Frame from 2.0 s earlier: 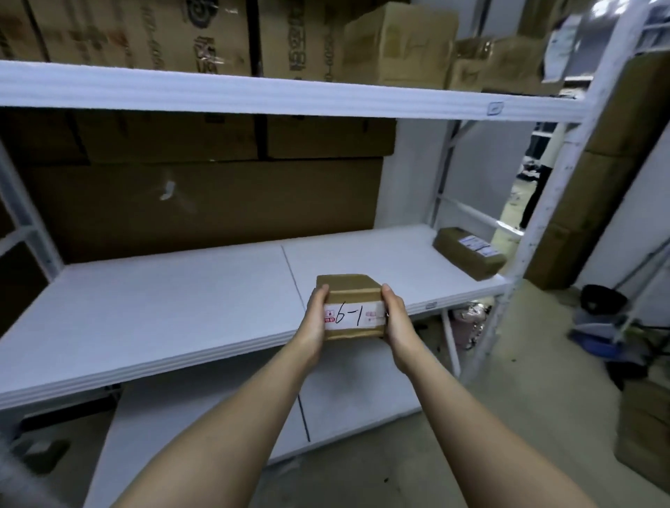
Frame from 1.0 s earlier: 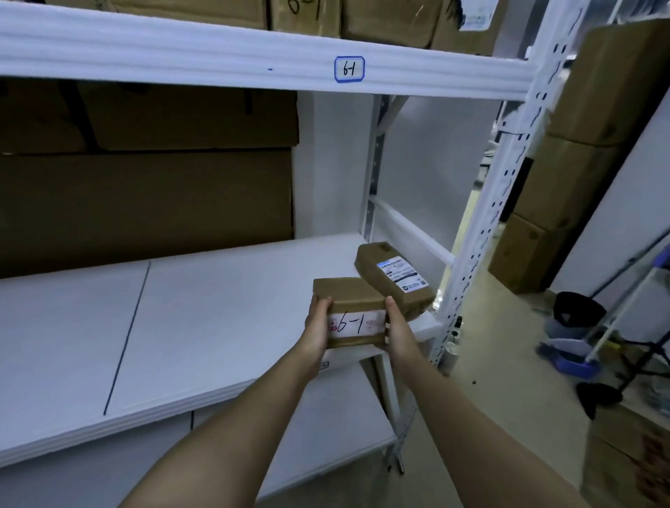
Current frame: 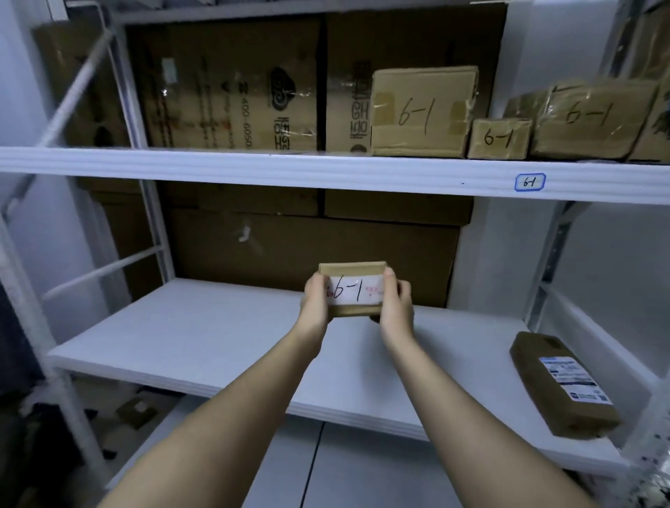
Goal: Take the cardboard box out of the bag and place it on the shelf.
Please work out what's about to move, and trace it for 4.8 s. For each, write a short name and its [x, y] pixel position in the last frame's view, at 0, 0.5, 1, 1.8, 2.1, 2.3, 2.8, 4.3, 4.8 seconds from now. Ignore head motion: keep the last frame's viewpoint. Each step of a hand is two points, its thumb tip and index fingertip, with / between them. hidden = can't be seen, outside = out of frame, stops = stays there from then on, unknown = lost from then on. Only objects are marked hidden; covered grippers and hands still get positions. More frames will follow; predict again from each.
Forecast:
small cardboard box with white tape: [354, 289] [295, 180] [293, 49] [325, 126] [331, 128] [331, 127] [335, 128] hidden hidden
left hand: [326, 280]/[341, 283] [253, 178]/[277, 181] [239, 40]/[266, 69] [311, 118]/[300, 123] [315, 122]/[305, 136] [314, 126]/[303, 140] [311, 131]/[305, 135] outside outside
right hand: [387, 270]/[378, 283] [345, 178]/[339, 180] [353, 49]/[352, 58] [352, 116]/[357, 128] [354, 121]/[362, 142] [357, 129]/[367, 146] [361, 133]/[371, 148] [77, 190]/[77, 201] outside

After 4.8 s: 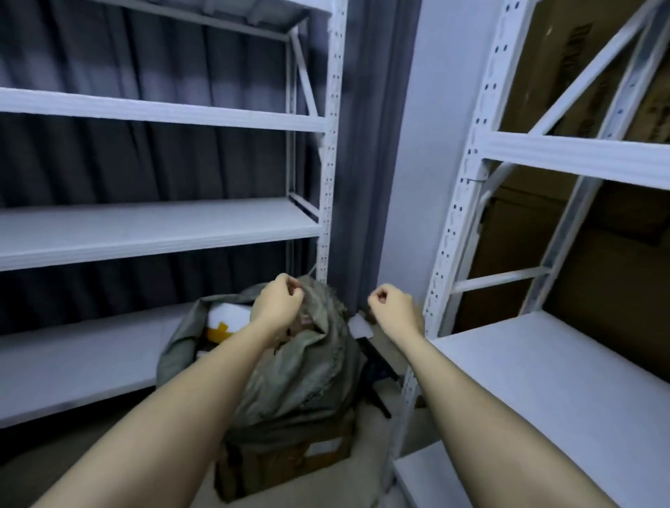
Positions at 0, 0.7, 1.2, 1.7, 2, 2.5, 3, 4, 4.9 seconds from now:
brown cardboard box with yellow tape: hidden [221, 380] [221, 380] [214, 375] [214, 383] [229, 368] [247, 287] [336, 236] outside
left hand: [298, 284]/[299, 285] [233, 315]/[232, 312] [205, 324]/[207, 325] [202, 342]/[202, 345] [202, 346]/[203, 350] [209, 331]/[207, 342] [230, 259]/[234, 277] [303, 197]/[321, 215] outside
right hand: [375, 295]/[370, 302] [279, 308]/[280, 311] [227, 331]/[231, 332] [201, 343]/[216, 351] [204, 355]/[225, 358] [217, 326]/[238, 330] [249, 255]/[253, 278] [347, 207]/[345, 225] outside

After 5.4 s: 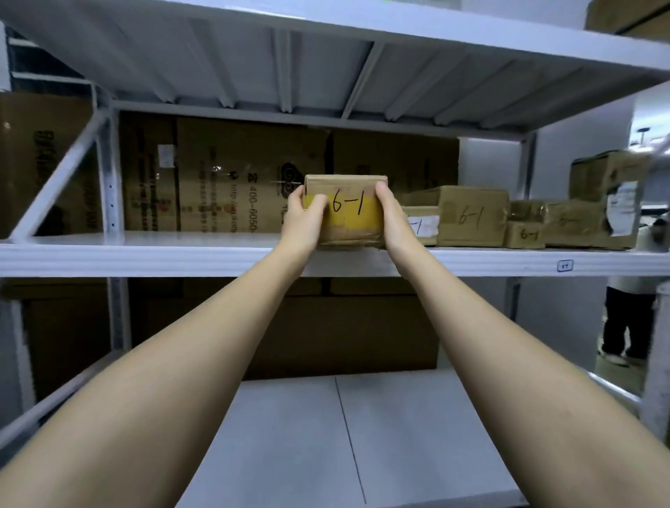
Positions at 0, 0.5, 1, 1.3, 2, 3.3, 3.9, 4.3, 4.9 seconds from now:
brown cardboard box with yellow tape: [348, 212] [363, 218] stops
left hand: [322, 198]/[306, 186] [347, 209]/[329, 198] [349, 214]/[328, 214] [345, 215]/[326, 214] [275, 214]/[267, 197] unknown
right hand: [379, 181]/[369, 188] [389, 212]/[391, 216] [385, 229]/[391, 239] [385, 228]/[393, 240] [314, 209]/[312, 206] outside unknown

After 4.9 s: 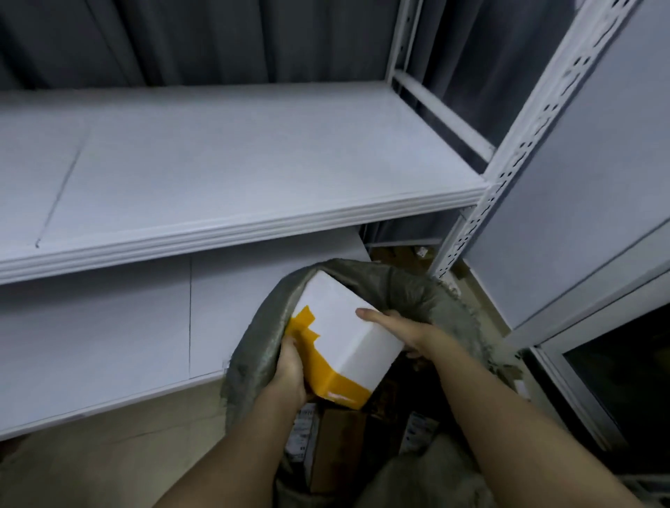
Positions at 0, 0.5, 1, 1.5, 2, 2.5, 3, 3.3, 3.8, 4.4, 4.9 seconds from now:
white box with yellow tape: [341, 340] [406, 328] [450, 352] outside hidden hidden hidden hidden hidden hidden hidden
left hand: [298, 324]/[325, 329] [340, 311]/[344, 299] [390, 320]/[424, 328] outside/[616, 306] unknown
right hand: [357, 305]/[378, 311] [476, 305]/[439, 327] [595, 393]/[479, 384] outside unknown

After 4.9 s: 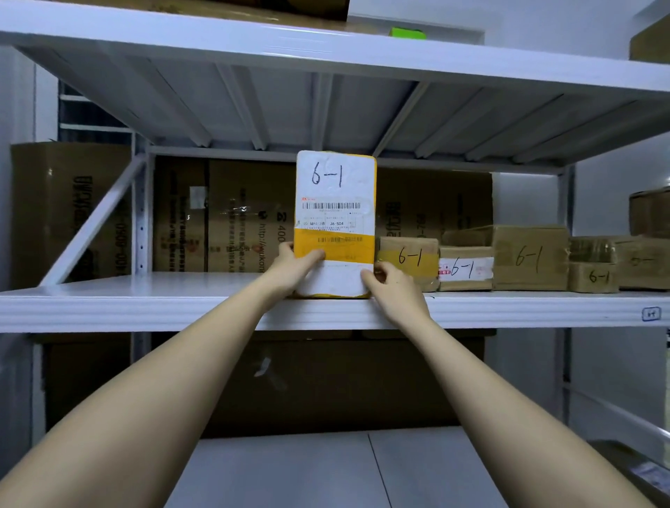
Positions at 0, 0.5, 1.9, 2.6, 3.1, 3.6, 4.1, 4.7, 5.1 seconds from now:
left hand: [322, 246]/[294, 241] [321, 262]/[309, 272] outside unknown
right hand: [364, 267]/[366, 270] [373, 274]/[376, 282] [82, 296]/[90, 305] unknown

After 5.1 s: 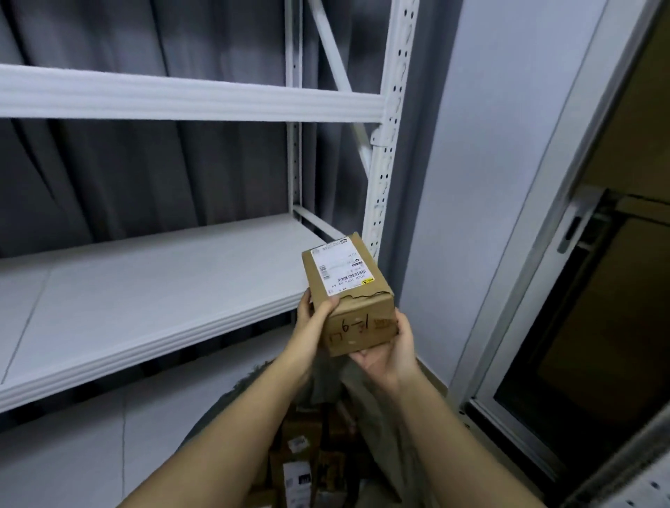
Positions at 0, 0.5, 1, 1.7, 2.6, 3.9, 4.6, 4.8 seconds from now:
long cardboard box with red print: [349, 294] [538, 307] hidden hidden hidden hidden hidden hidden
left hand: [338, 296]/[316, 286] [495, 258]/[528, 282] unknown
right hand: [388, 309]/[361, 307] [610, 326]/[583, 294] unknown

